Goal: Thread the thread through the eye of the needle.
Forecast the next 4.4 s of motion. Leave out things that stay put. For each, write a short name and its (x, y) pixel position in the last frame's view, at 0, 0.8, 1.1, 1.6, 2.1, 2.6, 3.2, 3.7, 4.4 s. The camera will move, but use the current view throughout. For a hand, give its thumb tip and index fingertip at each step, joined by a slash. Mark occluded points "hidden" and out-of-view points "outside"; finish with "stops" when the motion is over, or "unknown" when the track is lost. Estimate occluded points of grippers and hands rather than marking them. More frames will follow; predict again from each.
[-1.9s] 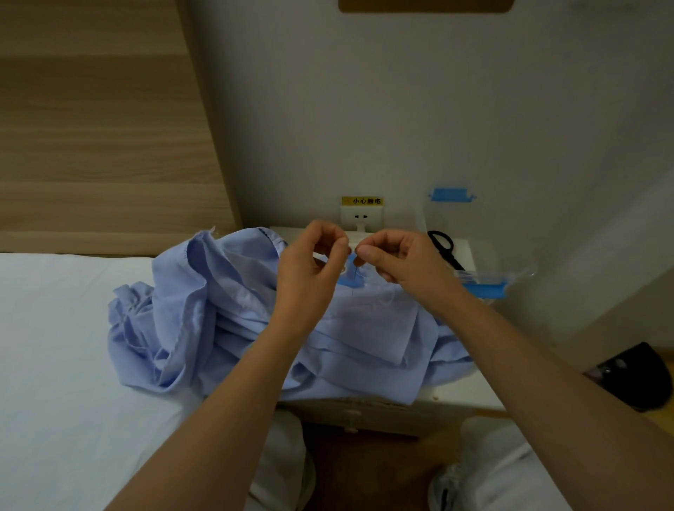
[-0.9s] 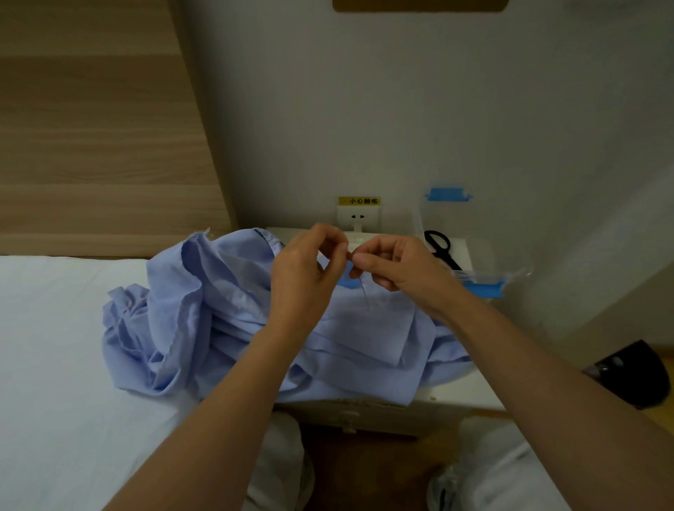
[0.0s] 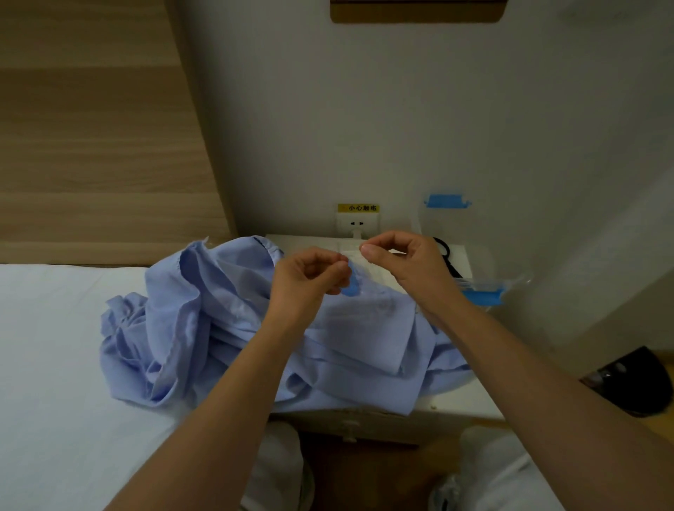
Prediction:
sewing needle: (340, 254) (341, 249) (344, 248) (349, 250) (357, 253) stops
left hand: (345, 264)/(346, 262) (342, 255)/(345, 252) (343, 254)/(347, 254) (352, 260)/(358, 259) (361, 268)/(367, 260) stops
right hand: (365, 248)/(364, 247) (361, 260)/(360, 261) (356, 259)/(356, 256) (364, 247)/(363, 245) stops

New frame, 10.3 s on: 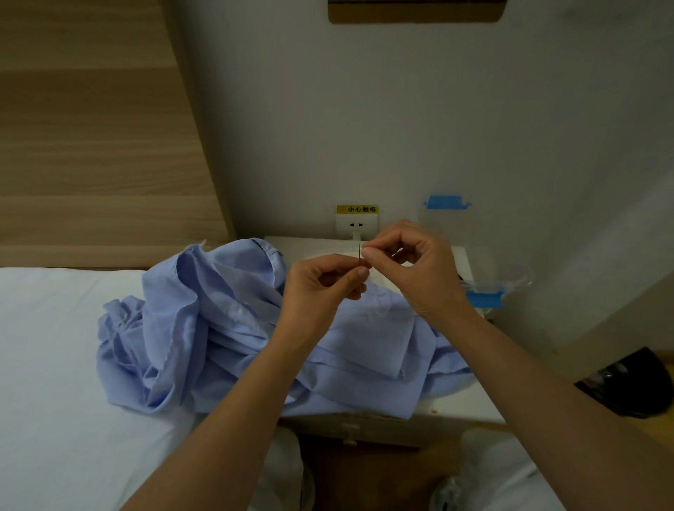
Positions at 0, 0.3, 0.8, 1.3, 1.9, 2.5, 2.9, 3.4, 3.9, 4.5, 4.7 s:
sewing needle: (360, 255) (360, 255) (361, 255) (361, 255) (361, 256) (360, 255) (354, 251) (345, 247) stops
thin white thread: (363, 247) (364, 247) (364, 247) (363, 246) (362, 247) (361, 248) (361, 248) (358, 253) (355, 255) stops
left hand: (364, 272)/(370, 258) (364, 272)/(370, 258) (364, 273)/(370, 258) (364, 272)/(370, 259) (364, 272)/(370, 258) (364, 273)/(370, 259) (359, 268)/(365, 257) (349, 257)/(350, 247) stops
right hand: (365, 246)/(366, 247) (366, 246)/(367, 247) (367, 246)/(369, 248) (365, 247)/(367, 250) (366, 246)/(365, 247) (363, 251)/(362, 248) (363, 250)/(363, 248) (360, 256)/(361, 255) stops

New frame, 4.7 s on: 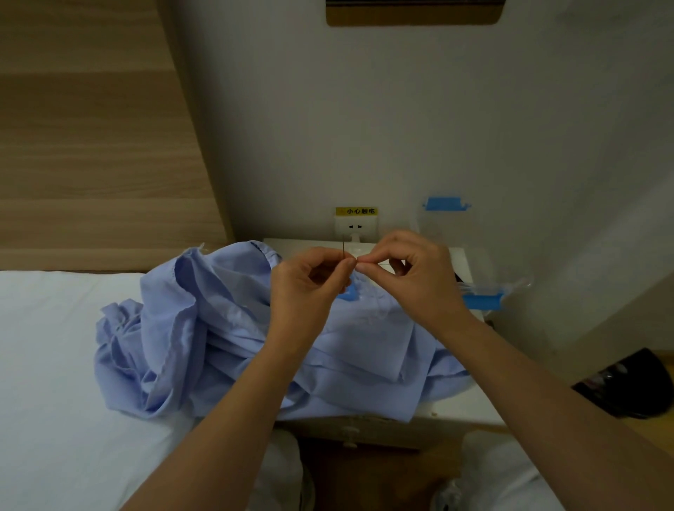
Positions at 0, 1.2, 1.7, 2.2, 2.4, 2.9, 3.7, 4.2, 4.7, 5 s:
sewing needle: (343, 252) (355, 254) (360, 257) stops
thin white thread: (355, 261) (362, 251) stops
left hand: (347, 259)/(348, 254) (358, 268)/(366, 259) (362, 271)/(370, 256) (363, 269)/(370, 254) (361, 270)/(370, 254) (360, 269)/(368, 252) (359, 270)/(368, 261) stops
right hand: (356, 259)/(357, 258) (365, 248)/(372, 255) (367, 248)/(372, 255) (367, 248)/(373, 256) (366, 248)/(372, 255) (365, 248)/(369, 255) (366, 248)/(368, 253) (364, 248)/(367, 253) (362, 251)/(362, 251) (362, 253)/(362, 251)

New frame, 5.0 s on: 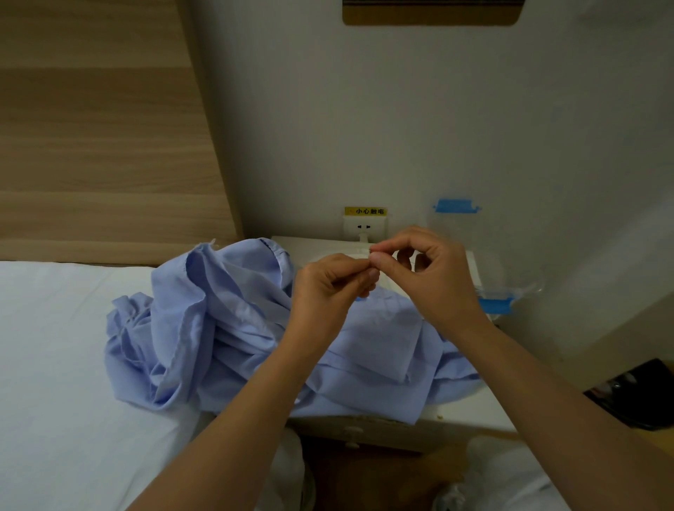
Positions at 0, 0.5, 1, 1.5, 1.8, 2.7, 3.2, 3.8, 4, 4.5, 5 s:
left hand: (370, 271)/(377, 263) (371, 271)/(378, 259) (365, 256)/(363, 245) (361, 255)/(365, 258) (370, 265)/(375, 260) stops

